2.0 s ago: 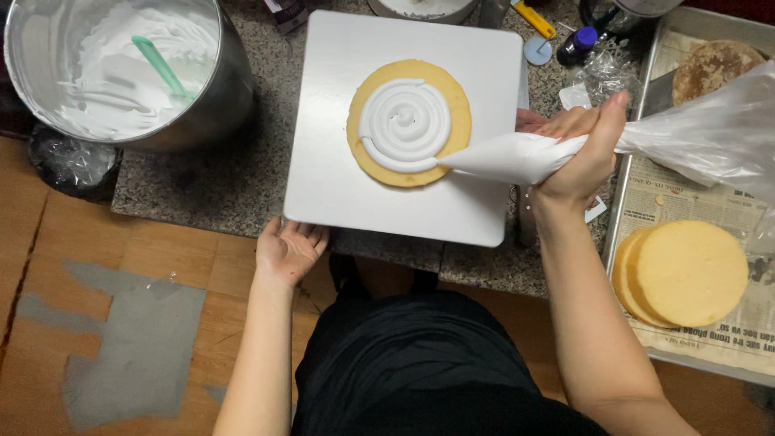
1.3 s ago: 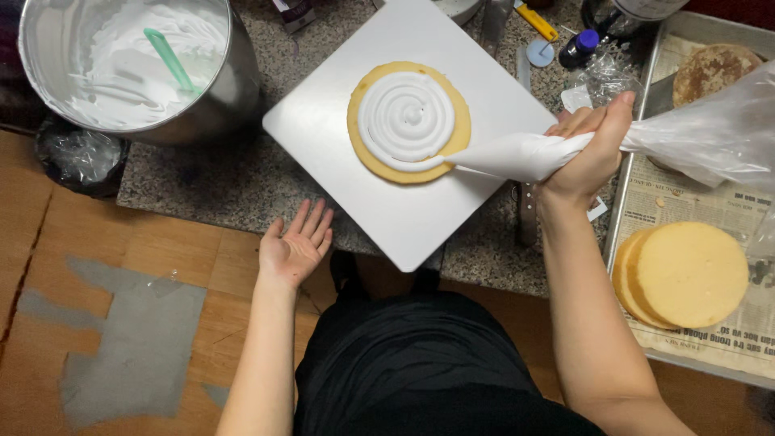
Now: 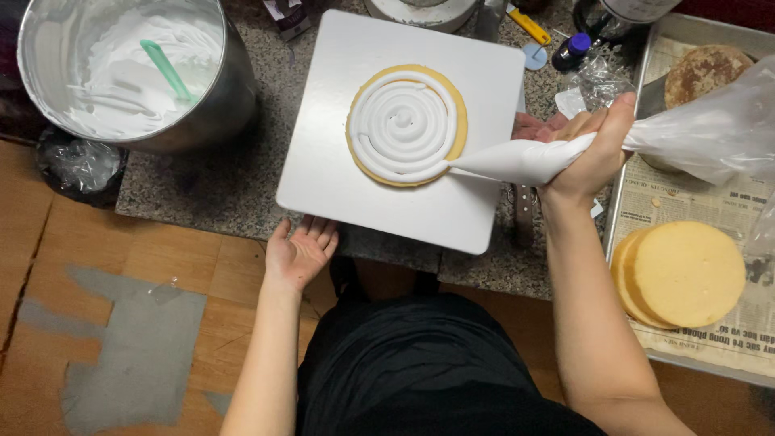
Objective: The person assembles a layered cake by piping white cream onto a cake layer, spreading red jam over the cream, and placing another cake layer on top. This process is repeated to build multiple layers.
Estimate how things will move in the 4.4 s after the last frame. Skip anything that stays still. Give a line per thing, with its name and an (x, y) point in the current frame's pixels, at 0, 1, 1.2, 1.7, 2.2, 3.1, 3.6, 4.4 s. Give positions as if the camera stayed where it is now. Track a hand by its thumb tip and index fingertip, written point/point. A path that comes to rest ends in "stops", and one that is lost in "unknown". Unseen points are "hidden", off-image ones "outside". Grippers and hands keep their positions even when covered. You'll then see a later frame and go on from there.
piping bag of white cream: (584, 153) (585, 155) (584, 155) (584, 159) (592, 166) outside outside outside
square white cake board with cake layer: (403, 130) (404, 132) (406, 129) (404, 130) (406, 133) (450, 155) stops
pink cloth: (539, 130) (539, 130) (539, 130) (539, 130) (539, 130) (539, 130) (594, 175) (715, 228)
left hand: (286, 218)/(318, 204) (290, 218)/(322, 203) (291, 215)/(324, 201) (296, 211)/(334, 200) (291, 199)/(329, 187) (632, 258)/(615, 205) (585, 196)/(576, 154) (722, 130)/(703, 159)
right hand: (634, 101)/(594, 148) (624, 102)/(586, 144) (625, 106)/(587, 147) (629, 107)/(593, 151) (638, 122)/(601, 161) outside outside (719, 179)/(709, 165)

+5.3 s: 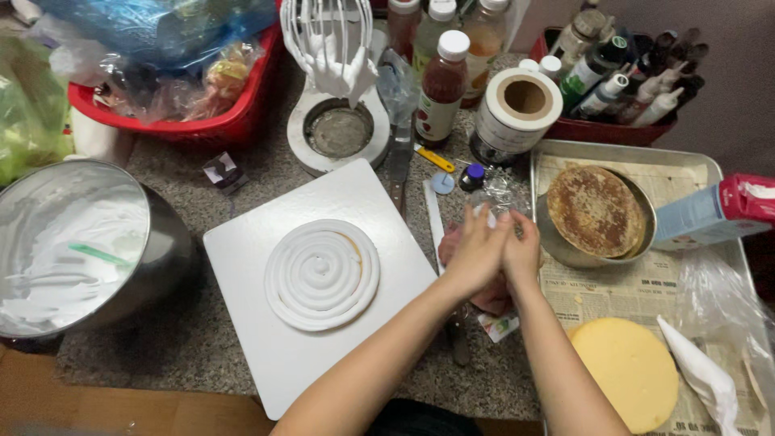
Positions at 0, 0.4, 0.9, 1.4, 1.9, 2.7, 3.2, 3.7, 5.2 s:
bottle of red jam: (441, 94) (435, 87) (446, 92) (503, 263) (210, 421) (170, 418) (173, 411) (189, 402) (217, 357)
white jam bottle cap: (453, 45) (446, 39) (465, 55) (557, 183) (223, 414) (191, 404) (204, 392) (169, 420) (386, 289)
left hand: (505, 219)/(484, 203) (394, 197)/(387, 183) (405, 210)/(406, 197) (523, 333)/(485, 219) (271, 428)/(237, 339) outside/(202, 349) (212, 433)/(201, 346) (216, 432)/(210, 344) (210, 412)/(212, 317)
right hand: (516, 217)/(506, 209) (433, 101)/(463, 85) (444, 73)/(468, 59) (575, 182)/(551, 161) (339, 306)/(378, 312) (307, 337)/(309, 298) (311, 337)/(309, 297) (302, 346)/(287, 307) (393, 275)/(420, 259)

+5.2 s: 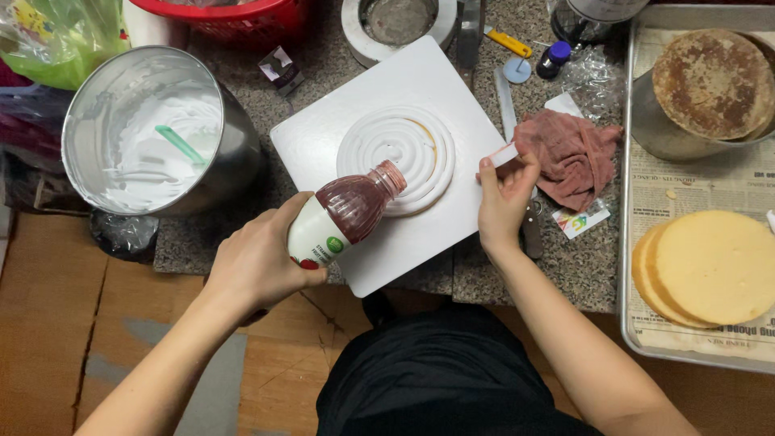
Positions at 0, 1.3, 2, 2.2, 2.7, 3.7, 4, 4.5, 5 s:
bottle of red jam: (329, 224) (317, 234) (320, 254) (324, 250) (316, 254) (132, 230) (139, 255) (148, 253) (180, 249)
white jam bottle cap: (503, 156) (504, 158) (514, 150) (514, 150) (514, 152) (481, 194) (480, 221) (562, 268) (580, 266)
left hand: (321, 280)/(312, 197) (322, 263)/(325, 218) (297, 269)/(365, 243) (302, 260)/(367, 236) (295, 261)/(361, 238) (206, 234)/(176, 210) (209, 251)/(143, 234) (220, 249)/(149, 259) (300, 241)/(319, 234)
right hand: (485, 164)/(516, 146) (490, 164)/(516, 148) (505, 155)/(524, 139) (503, 155)/(521, 141) (504, 157)/(522, 143) (443, 210)/(469, 191) (436, 237)/(467, 220) (536, 267)/(579, 278) (543, 253)/(565, 242)

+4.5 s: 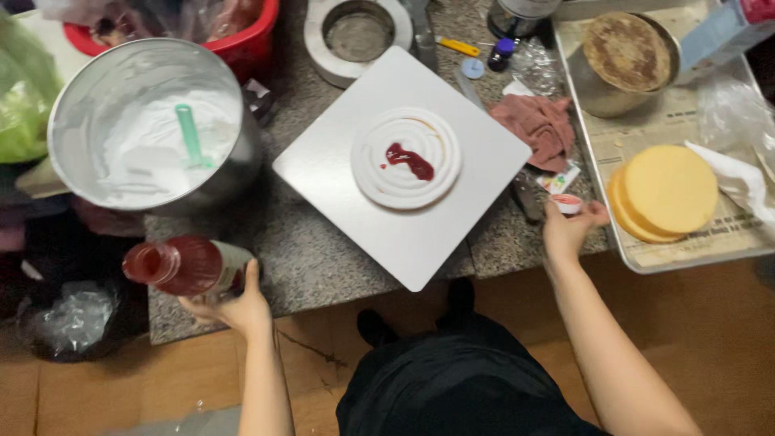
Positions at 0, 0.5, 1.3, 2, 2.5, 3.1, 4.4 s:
bottle of red jam: (194, 266) (214, 261) stops
white jam bottle cap: (566, 203) (576, 196) (582, 183) stops
long icing spatula with wooden handle: (424, 39) (424, 39) (439, 41) (573, 101) (523, 64) (498, 79) (507, 56)
left hand: (254, 261)/(176, 291) (341, 226)/(351, 222) (373, 224)/(377, 221) (353, 231)/(363, 221) (351, 235)/(363, 222) (352, 235)/(363, 222) (343, 230)/(355, 217)
right hand: (551, 202)/(589, 199) (554, 186)/(572, 168) (431, 82)/(444, 58) (603, 132)/(579, 124) (531, 65)/(518, 61) (480, 39)/(480, 47) (519, 64)/(502, 60)

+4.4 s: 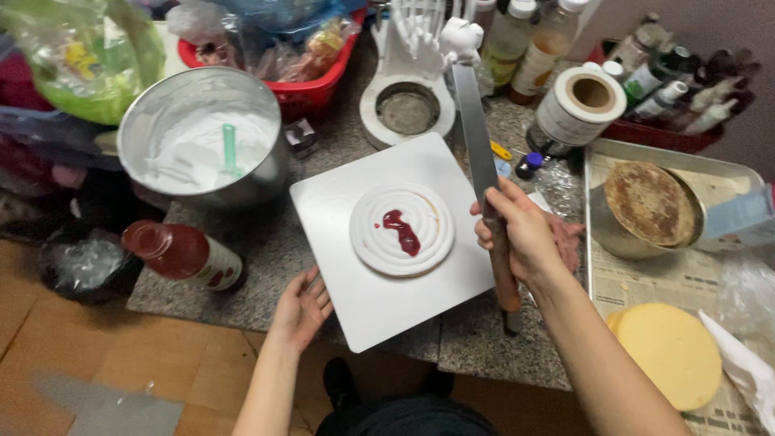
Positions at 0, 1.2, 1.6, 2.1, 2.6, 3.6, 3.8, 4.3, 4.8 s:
square white cake board with cake layer: (400, 236) (400, 236) (394, 230) (387, 227) stops
long icing spatula with wooden handle: (484, 182) (239, 213) (404, 275) (457, 281) (457, 289) (433, 294) (447, 296) (437, 303) (438, 303)
left hand: (304, 273)/(323, 265) (305, 275)/(325, 265) (314, 290)/(336, 283) (282, 276)/(305, 260) (303, 286)/(344, 285) (295, 282)/(329, 275) (279, 280)/(308, 264) (279, 275)/(311, 264) (280, 276)/(313, 268)
right hand: (491, 191)/(480, 183) (288, 226)/(275, 203) (445, 297)/(438, 277) (477, 311)/(479, 285) (474, 314)/(474, 291) (452, 326)/(454, 299) (466, 321)/(466, 297) (458, 333)/(458, 306) (458, 329)/(458, 302)

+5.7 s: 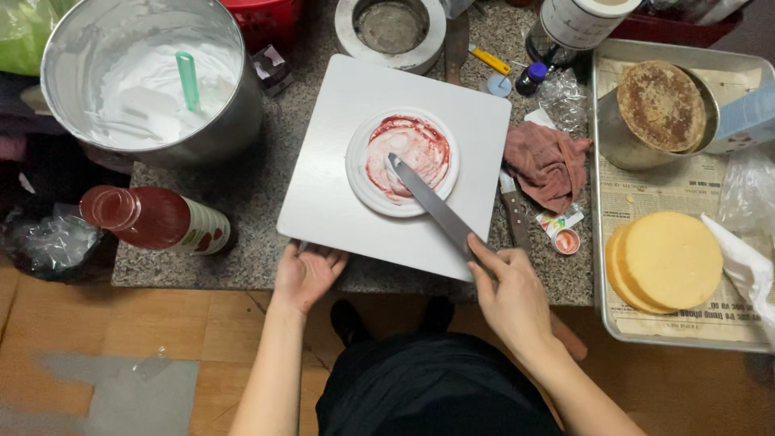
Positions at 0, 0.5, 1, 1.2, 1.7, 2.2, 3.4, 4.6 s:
square white cake board with cake layer: (398, 165) (396, 163) (391, 163) (391, 165) (384, 169) (383, 174) (382, 171) (389, 166)
long icing spatula with wooden handle: (470, 242) (477, 241) (468, 241) (468, 245) (449, 247) (442, 220) (427, 279) (660, 326)
left hand: (297, 234)/(326, 224) (298, 227)/(336, 224) (305, 234)/(347, 237) (298, 230)/(335, 225) (292, 230)/(331, 227) (289, 236)/(322, 228) (304, 246)/(340, 248) (462, 292)/(487, 297)
right hand: (476, 269)/(474, 239) (473, 265)/(470, 238) (466, 265)/(467, 237) (469, 270)/(472, 245) (448, 276)/(452, 249) (434, 238)/(440, 214) (428, 317)/(435, 288) (643, 353)/(663, 331)

